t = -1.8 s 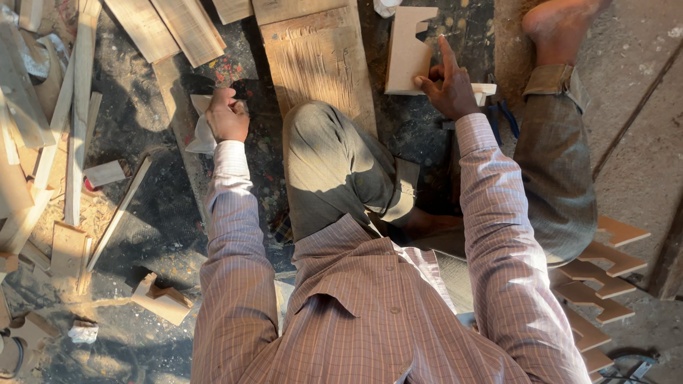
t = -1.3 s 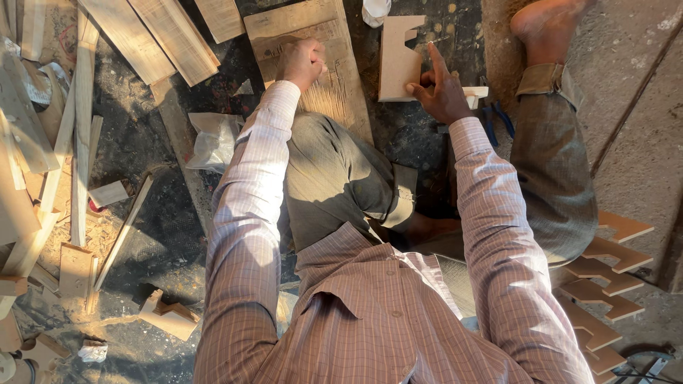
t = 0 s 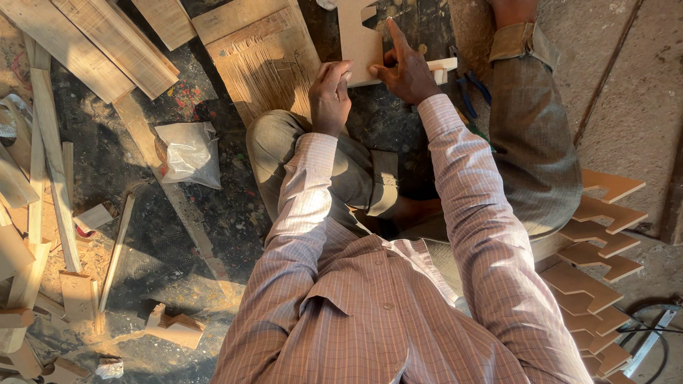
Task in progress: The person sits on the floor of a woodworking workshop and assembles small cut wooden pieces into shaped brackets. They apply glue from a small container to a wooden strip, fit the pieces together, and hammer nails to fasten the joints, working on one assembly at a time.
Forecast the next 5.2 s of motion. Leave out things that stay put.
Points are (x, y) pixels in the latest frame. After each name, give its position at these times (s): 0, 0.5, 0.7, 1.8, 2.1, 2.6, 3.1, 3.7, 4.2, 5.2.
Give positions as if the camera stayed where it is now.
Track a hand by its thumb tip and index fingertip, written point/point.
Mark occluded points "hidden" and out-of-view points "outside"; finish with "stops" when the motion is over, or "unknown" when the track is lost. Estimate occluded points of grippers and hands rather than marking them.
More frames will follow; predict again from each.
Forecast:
hammer with worn wooden handle: hidden hidden hidden hidden hidden hidden hidden (433, 120) (402, 124) (385, 90)
left hand: (347, 70)/(350, 58) (355, 71)/(356, 72) (356, 70)/(357, 72) (359, 75)/(361, 75) (362, 76)/(360, 71) (361, 70)/(359, 69) (358, 75)/(360, 73) (355, 84)/(356, 81) (353, 83)/(348, 65) (350, 76)/(346, 59)
right hand: (359, 63)/outside (362, 63)/outside (364, 63)/outside (363, 65)/(389, 0) (364, 66)/(388, 1) (365, 64)/outside (366, 63)/outside (428, 142)/(464, 103) (397, 151)/(410, 139) (389, 117)/(400, 84)

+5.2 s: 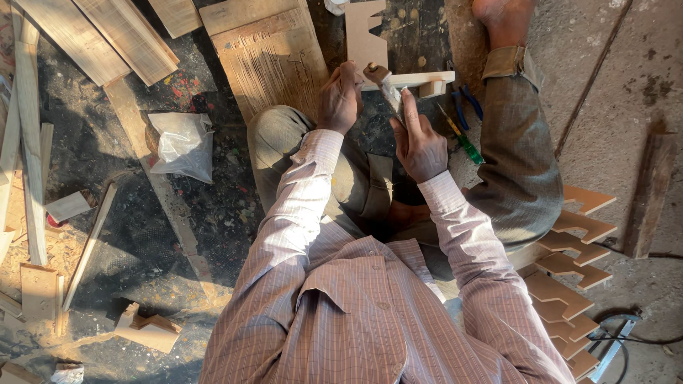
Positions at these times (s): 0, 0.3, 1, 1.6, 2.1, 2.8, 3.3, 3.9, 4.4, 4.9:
hammer with worn wooden handle: (391, 94) (393, 89) (396, 88) (394, 92) (386, 95) (402, 74) (393, 41) stops
right hand: (392, 120)/(406, 89) (394, 118)/(411, 86) (396, 115)/(413, 83) (395, 119)/(413, 88) (390, 123)/(403, 91) (396, 103)/(421, 68) (372, 69)/(404, 30) stops

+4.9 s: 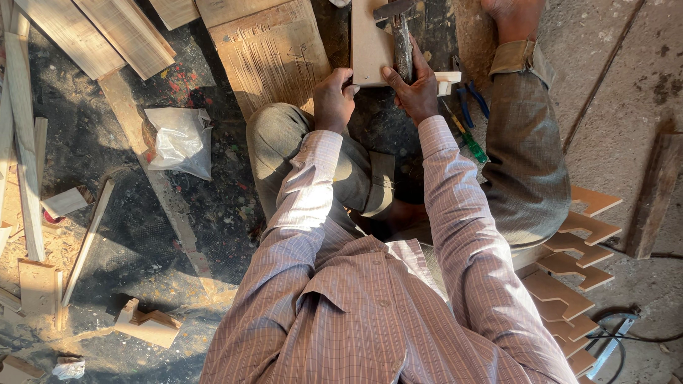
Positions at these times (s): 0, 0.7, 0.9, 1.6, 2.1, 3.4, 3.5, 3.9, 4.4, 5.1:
hammer with worn wooden handle: (401, 38) (398, 38) (397, 38) (399, 38) (398, 36) (406, 43) (410, 55) (381, 91) (395, 89) (398, 88)
left hand: (356, 83)/(351, 66) (351, 68)/(349, 60) (364, 57)/(355, 52) (364, 59)/(361, 57) (364, 58)/(360, 49) (364, 60)/(358, 53) (365, 60)/(357, 52) (363, 60)/(357, 54) stops
right hand: (380, 65)/(407, 26) (375, 64)/(403, 22) (375, 66)/(403, 23) (376, 66)/(405, 25) (376, 65)/(403, 25) (391, 68)/(422, 31) (397, 78)/(428, 45) (387, 122)/(397, 88) (392, 118)/(409, 85) (393, 117)/(408, 84)

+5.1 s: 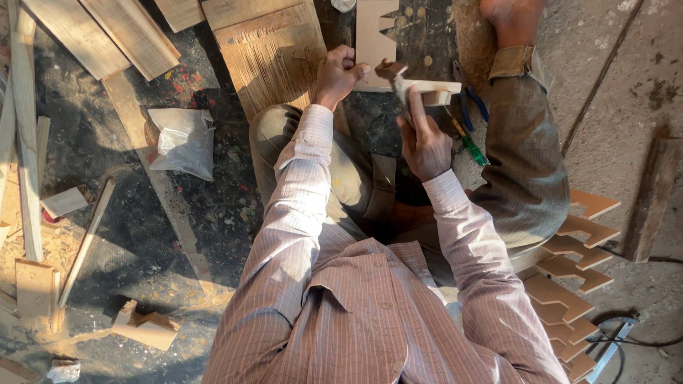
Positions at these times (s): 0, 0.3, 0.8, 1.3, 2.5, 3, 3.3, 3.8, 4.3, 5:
hammer with worn wooden handle: (402, 91) (384, 94) (412, 94) (384, 95) (384, 97) (414, 67) (414, 62) (417, 63) (446, 84) (445, 167)
wooden bracket (notched panel on a strip): (377, 50) (377, 52) (377, 52) (376, 52) (377, 55) (377, 57) (378, 56) (379, 58) (380, 60) (377, 71)
left hand: (367, 69)/(361, 60) (369, 64)/(363, 57) (369, 63)/(362, 58) (368, 64)/(362, 59) (370, 64)/(363, 62) (364, 94)/(369, 59) (361, 92)/(369, 63) (361, 91)/(373, 65) (363, 98)/(373, 71) (343, 103)/(348, 78)
right hand: (397, 118)/(412, 86) (392, 125)/(403, 95) (400, 118)/(423, 89) (395, 115)/(409, 82) (392, 127)/(397, 96) (389, 99)/(429, 59) (390, 96)/(430, 57) (390, 96)/(431, 55) (417, 109)/(472, 80) (420, 192)/(456, 165)

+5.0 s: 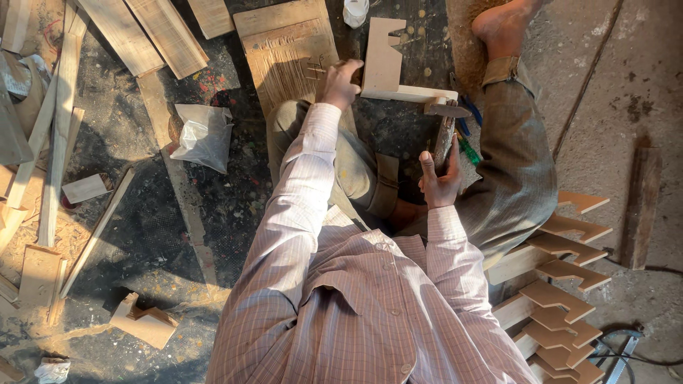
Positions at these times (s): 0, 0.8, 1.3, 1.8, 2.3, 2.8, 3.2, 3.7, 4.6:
hammer with worn wooden handle: (445, 132) (435, 123) (441, 110) (445, 104) (441, 105) (437, 102) (431, 89) (426, 71) (425, 68)
wooden bracket (notched panel on a strip): (384, 64) (386, 59) (386, 59) (389, 54) stops
left hand: (354, 82)/(360, 60) (328, 53)/(329, 47) (391, 66)/(395, 64) (392, 66)/(397, 67) (395, 68)/(397, 67) (396, 68)/(398, 68) (394, 72)/(397, 58) (389, 72)/(388, 61) (388, 69)/(385, 56)
right hand: (423, 154)/(455, 133) (418, 141)/(445, 122) (423, 127)/(447, 112) (430, 122)/(451, 107) (434, 122)/(441, 114) (432, 122)/(440, 110) (425, 114)/(446, 92) (420, 99)/(442, 71) (421, 96)/(442, 69)

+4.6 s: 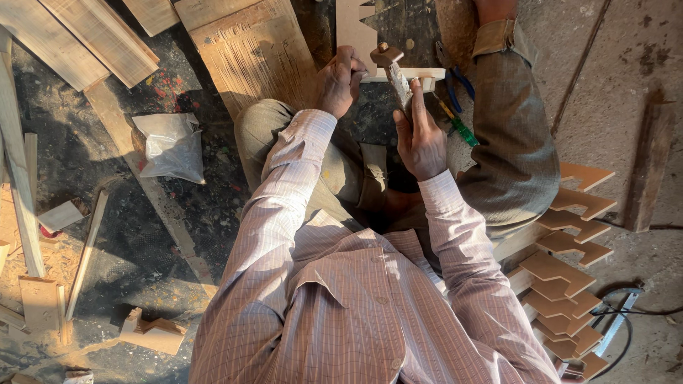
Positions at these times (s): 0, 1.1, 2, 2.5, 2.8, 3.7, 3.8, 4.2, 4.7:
hammer with worn wooden handle: (398, 80) (389, 81) (390, 35) (391, 33) (392, 35) (392, 60) (401, 63) (406, 69) (375, 80)
left hand: (360, 69)/(354, 56) (358, 71)/(354, 47) (372, 40)/(354, 31) (375, 44)/(352, 26) (373, 46)/(355, 29) (368, 48)/(355, 28) (368, 49)/(354, 30) (367, 49)/(355, 31) (365, 43)/(358, 26)
right hand: (396, 112)/(418, 82) (392, 114)/(408, 82) (369, 69)/(430, 31) (371, 65)/(429, 26) (373, 67)/(420, 28) (394, 94)/(412, 60) (393, 95)/(412, 61) (394, 98)/(413, 66) (384, 111)/(393, 79)

